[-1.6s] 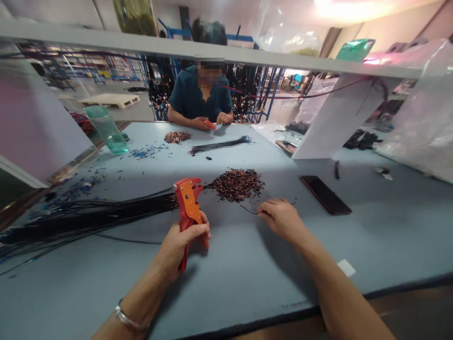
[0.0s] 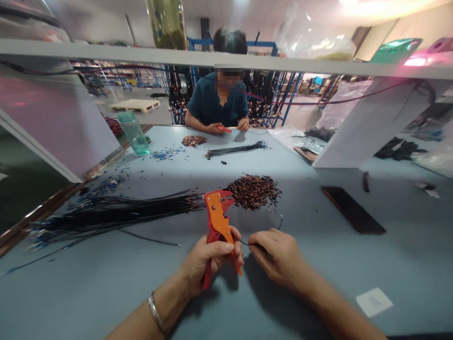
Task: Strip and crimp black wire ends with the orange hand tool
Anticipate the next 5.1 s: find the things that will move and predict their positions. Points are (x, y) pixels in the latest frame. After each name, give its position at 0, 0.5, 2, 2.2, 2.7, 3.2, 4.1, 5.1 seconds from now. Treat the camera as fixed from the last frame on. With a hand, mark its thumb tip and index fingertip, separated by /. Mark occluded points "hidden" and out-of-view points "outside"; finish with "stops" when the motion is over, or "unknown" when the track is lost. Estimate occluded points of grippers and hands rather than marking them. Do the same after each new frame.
orange and red wire stripper: (219, 222) (228, 230) (239, 247) stops
thin black wire: (259, 246) (263, 245) (280, 230) (283, 233) (283, 234) (287, 238) (289, 242) (290, 241)
left hand: (233, 246)/(239, 237) (244, 260)/(249, 242) (239, 261)/(244, 240) (245, 275)/(250, 259) (242, 276)/(254, 258) (244, 280)/(257, 262) (245, 280)/(257, 266) (250, 278)/(240, 281)
right hand: (253, 245)/(251, 251) (255, 242)/(251, 246) (277, 230)/(273, 232) (278, 232)/(274, 234) (280, 234)/(275, 236) (278, 235)/(269, 236) stops

